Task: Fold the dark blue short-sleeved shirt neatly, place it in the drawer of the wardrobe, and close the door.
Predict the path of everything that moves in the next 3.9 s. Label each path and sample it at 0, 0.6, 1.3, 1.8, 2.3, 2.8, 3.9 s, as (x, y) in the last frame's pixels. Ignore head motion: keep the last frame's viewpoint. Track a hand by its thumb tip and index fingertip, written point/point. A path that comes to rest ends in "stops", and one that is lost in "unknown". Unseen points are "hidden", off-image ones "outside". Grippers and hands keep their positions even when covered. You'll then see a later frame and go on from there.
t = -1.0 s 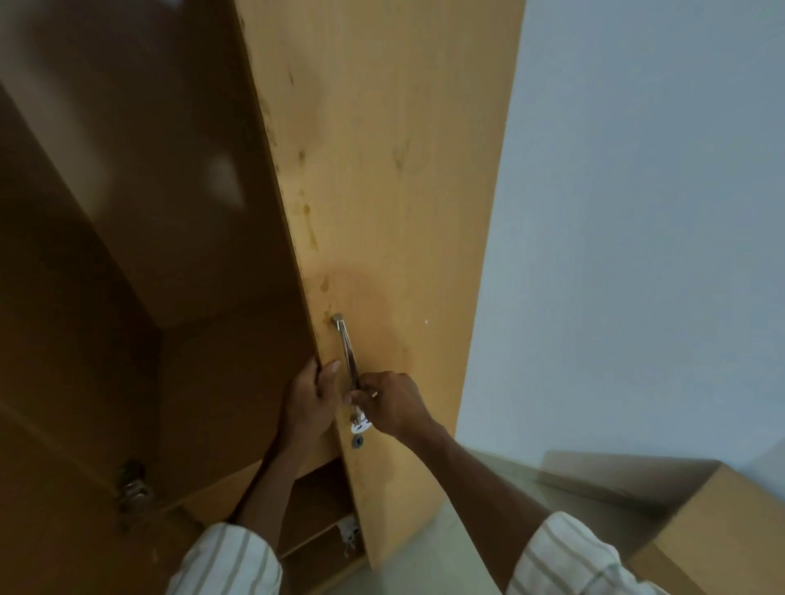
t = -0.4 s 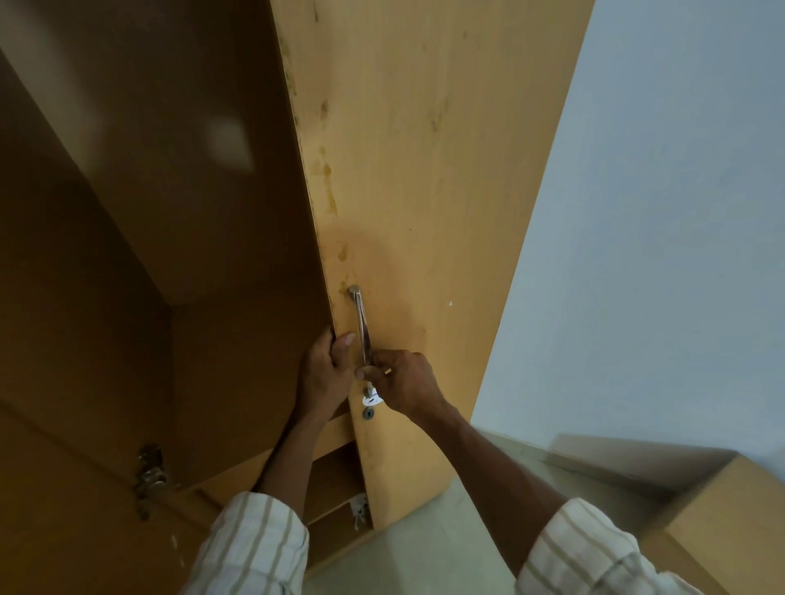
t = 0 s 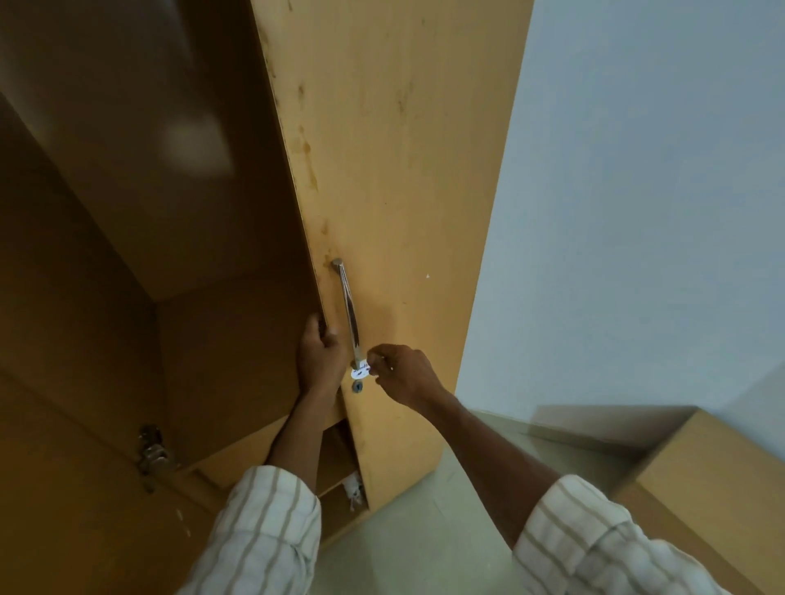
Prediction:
wooden wardrobe door with keyhole and white sticker: (392, 215) (409, 258) stops
plain wooden wardrobe door with metal handle: (74, 497) (74, 497) (52, 399) (176, 311) (198, 264) (175, 256) (229, 241)
left hand: (331, 326)/(328, 311) outside outside (272, 553)/(272, 576) (328, 411)/(316, 432) (323, 355)/(309, 380) (311, 347)/(307, 363)
right hand: (375, 355)/(368, 362) outside outside (301, 547)/(306, 550) (344, 411)/(344, 405) (345, 336)/(348, 308) (385, 473)/(405, 454)

